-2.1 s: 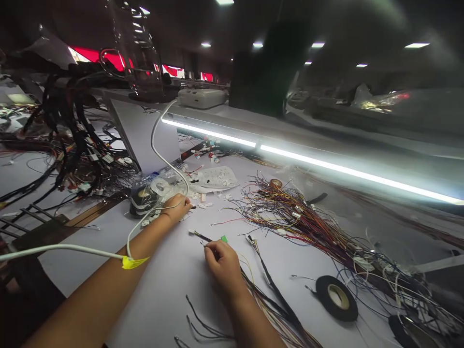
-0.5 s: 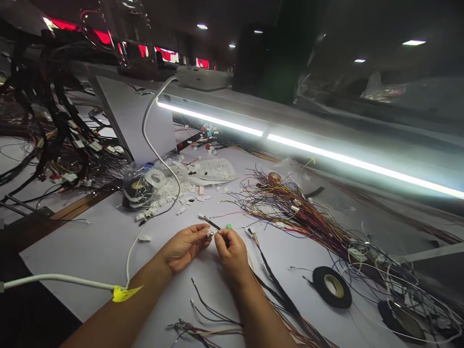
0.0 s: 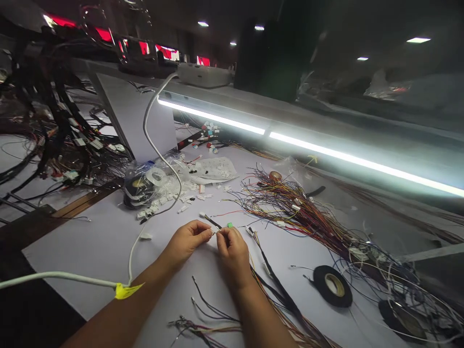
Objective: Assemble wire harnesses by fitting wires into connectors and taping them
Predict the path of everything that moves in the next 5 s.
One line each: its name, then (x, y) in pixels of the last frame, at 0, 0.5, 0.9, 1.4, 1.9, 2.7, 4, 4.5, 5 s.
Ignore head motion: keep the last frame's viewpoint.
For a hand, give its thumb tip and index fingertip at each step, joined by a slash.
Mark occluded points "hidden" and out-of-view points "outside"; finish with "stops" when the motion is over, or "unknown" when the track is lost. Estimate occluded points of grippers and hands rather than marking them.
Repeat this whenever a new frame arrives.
branched wire harness: (268, 300) (269, 299) (268, 299) (269, 299) (269, 298) (269, 298) (302, 318) (302, 343) (278, 340)
black tape roll: (333, 286) (333, 286) (333, 286) (333, 286) (333, 286) (333, 286) (341, 283) (284, 265) (241, 252)
left hand: (204, 235)/(201, 234) (201, 234)/(200, 234) (203, 235)/(201, 235) (200, 234)/(198, 234) (202, 235)/(200, 235) (201, 233)/(198, 235) (198, 234)/(201, 229) (208, 251)/(205, 250) (211, 270)/(212, 254)
right hand: (211, 238)/(207, 241) (208, 239)/(208, 241) (207, 240)/(204, 241) (209, 241)/(205, 243) (208, 242)/(203, 242) (207, 242)/(205, 244) (325, 299)/(315, 279) (277, 283)/(268, 269) (232, 267)/(225, 261)

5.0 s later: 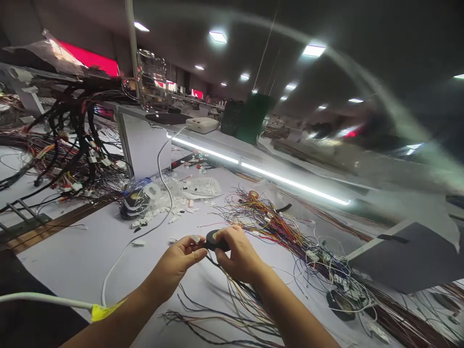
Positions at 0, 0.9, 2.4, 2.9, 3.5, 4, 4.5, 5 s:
branched wire harness: (238, 295) hidden (237, 309) (262, 316) (243, 318) (246, 304) (246, 298) (247, 293)
black tape roll: (218, 241) (189, 265) (216, 271) (223, 285) (210, 284) (241, 264) (224, 276) (208, 287)
right hand: (211, 254)/(207, 249) (189, 267)/(185, 250) (214, 277)/(216, 252) (212, 280)/(208, 271) (215, 275)/(209, 257) (226, 270)/(228, 256) unknown

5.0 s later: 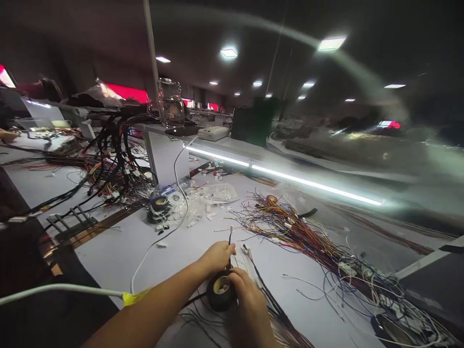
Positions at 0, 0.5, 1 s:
branched wire harness: (267, 304) (241, 291) (244, 295)
black tape roll: (222, 290) (252, 279) (252, 275)
left hand: (226, 247)/(226, 258) (229, 263)/(223, 280) (214, 276)/(217, 301)
right hand: (221, 298)/(217, 283) (241, 280)/(241, 275) (242, 274)/(241, 274)

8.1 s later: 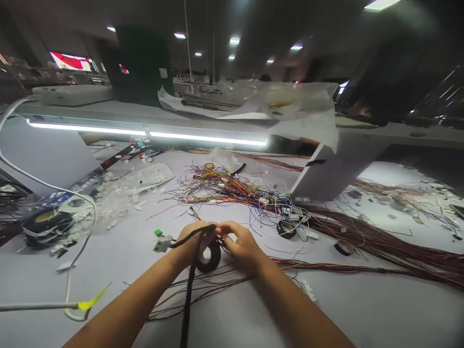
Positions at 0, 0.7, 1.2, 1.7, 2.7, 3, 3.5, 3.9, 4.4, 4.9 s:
branched wire harness: (226, 266) (226, 260) (222, 264) (233, 257) (222, 254) (218, 253) (234, 249) (238, 257) (234, 254) (234, 252)
black tape roll: (207, 255) (207, 251) (216, 256) (235, 232) (232, 225) (250, 215) stops
wide white multi-pin connector: (307, 289) (307, 289) (307, 289) (307, 289) (307, 289) (307, 289) (307, 289) (311, 297) (316, 307) (268, 256)
left hand: (208, 234)/(210, 240) (210, 242)/(212, 246) (203, 223)/(203, 229) (216, 242)/(212, 244) unknown
right hand: (211, 243)/(202, 232) (196, 238)/(188, 229) (217, 258)/(208, 248) (227, 242)/(220, 227) (211, 249)/(199, 247) (205, 261)/(200, 254) (210, 252)/(204, 246) (281, 286)/(276, 287) (284, 291)/(274, 289) (239, 229)/(235, 234)

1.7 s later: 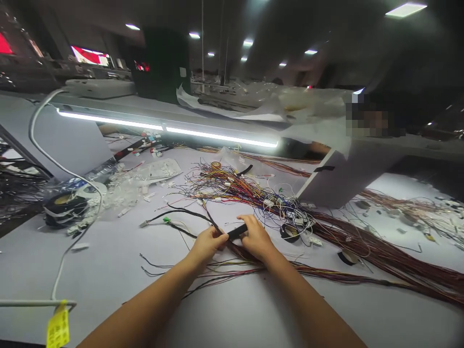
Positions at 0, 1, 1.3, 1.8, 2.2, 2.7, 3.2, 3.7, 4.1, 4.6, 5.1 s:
branched wire harness: (236, 255) (225, 251) (221, 249) (237, 247) (240, 255) (237, 252) stops
black tape roll: (238, 232) (236, 224) (255, 217) stops
wide white multi-pin connector: (309, 292) (309, 292) (309, 292) (309, 292) (312, 300) (316, 311) (273, 255) (162, 254) (155, 256) (156, 225) (153, 228)
right hand: (230, 240)/(225, 225) (216, 245)/(204, 242) (208, 256)/(204, 249) (213, 248)/(208, 242) (282, 288)/(276, 289) (285, 292)/(275, 290) (246, 227)/(240, 231) (158, 248)/(163, 250) (160, 260)/(159, 254) (279, 295)/(275, 286) (252, 257)/(254, 259)

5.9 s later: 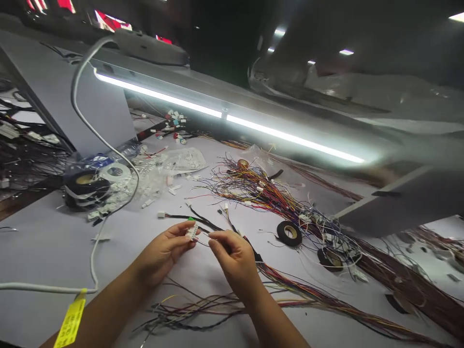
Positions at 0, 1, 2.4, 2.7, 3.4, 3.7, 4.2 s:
branched wire harness: (268, 273) (268, 273) (275, 276) (274, 277) (274, 280) (274, 277) (273, 282)
wide white multi-pin connector: (193, 233) (198, 244) (187, 229) (186, 230) (188, 228) (190, 229) (193, 231)
left hand: (183, 241)/(185, 228) (187, 250)/(192, 239) (178, 238)/(181, 226) stops
right hand: (202, 246)/(198, 243) (204, 256)/(202, 262) (270, 319)/(260, 317) (300, 320)/(291, 314) (296, 321)/(284, 314) (282, 312)/(279, 322) (206, 329)/(194, 334)

